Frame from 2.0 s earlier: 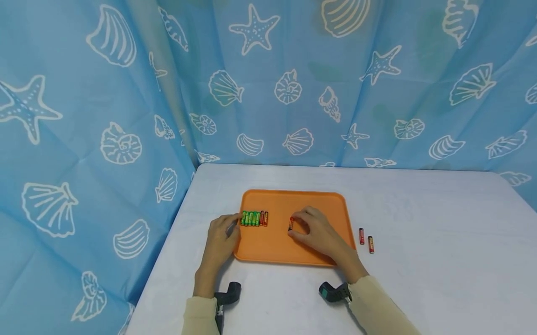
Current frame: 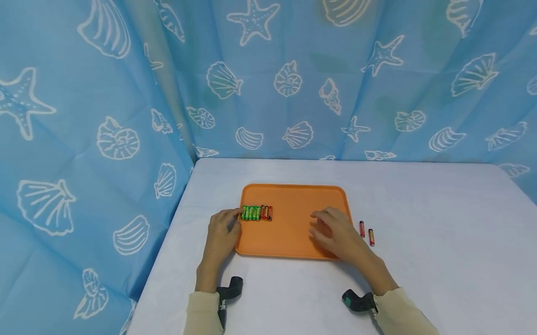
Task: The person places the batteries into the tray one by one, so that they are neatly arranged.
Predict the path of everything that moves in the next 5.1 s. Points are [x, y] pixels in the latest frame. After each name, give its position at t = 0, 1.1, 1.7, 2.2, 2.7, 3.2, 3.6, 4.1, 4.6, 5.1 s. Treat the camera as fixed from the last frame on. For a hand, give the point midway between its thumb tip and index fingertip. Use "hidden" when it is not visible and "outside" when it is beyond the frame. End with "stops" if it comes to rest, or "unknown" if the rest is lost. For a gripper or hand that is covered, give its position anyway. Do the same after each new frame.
orange and black battery: [371, 236] [371, 236] [371, 236] [373, 233] [353, 229] [329, 230] [305, 224] [292, 218] [282, 216] [276, 214]
right hand: [313, 223] [372, 233] [371, 235] [372, 232] [352, 228] [331, 229] [308, 224] [295, 219] [286, 216] [279, 215]

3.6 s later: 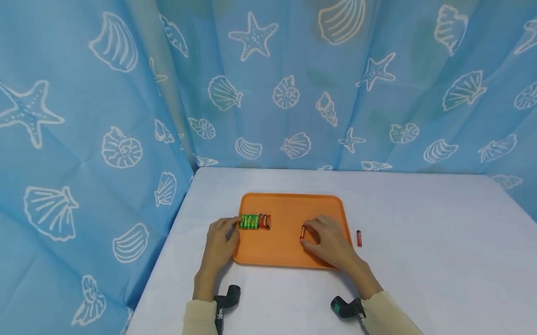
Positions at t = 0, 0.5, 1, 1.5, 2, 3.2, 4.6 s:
orange and black battery: [303, 232] [290, 226] [280, 224] [274, 222] stops
red battery: [359, 238] [359, 238] [359, 238] [359, 238] [359, 238] [358, 240] [297, 227]
right hand: [305, 232] [293, 226] [283, 224] [277, 222] [296, 216] [359, 237] [300, 226]

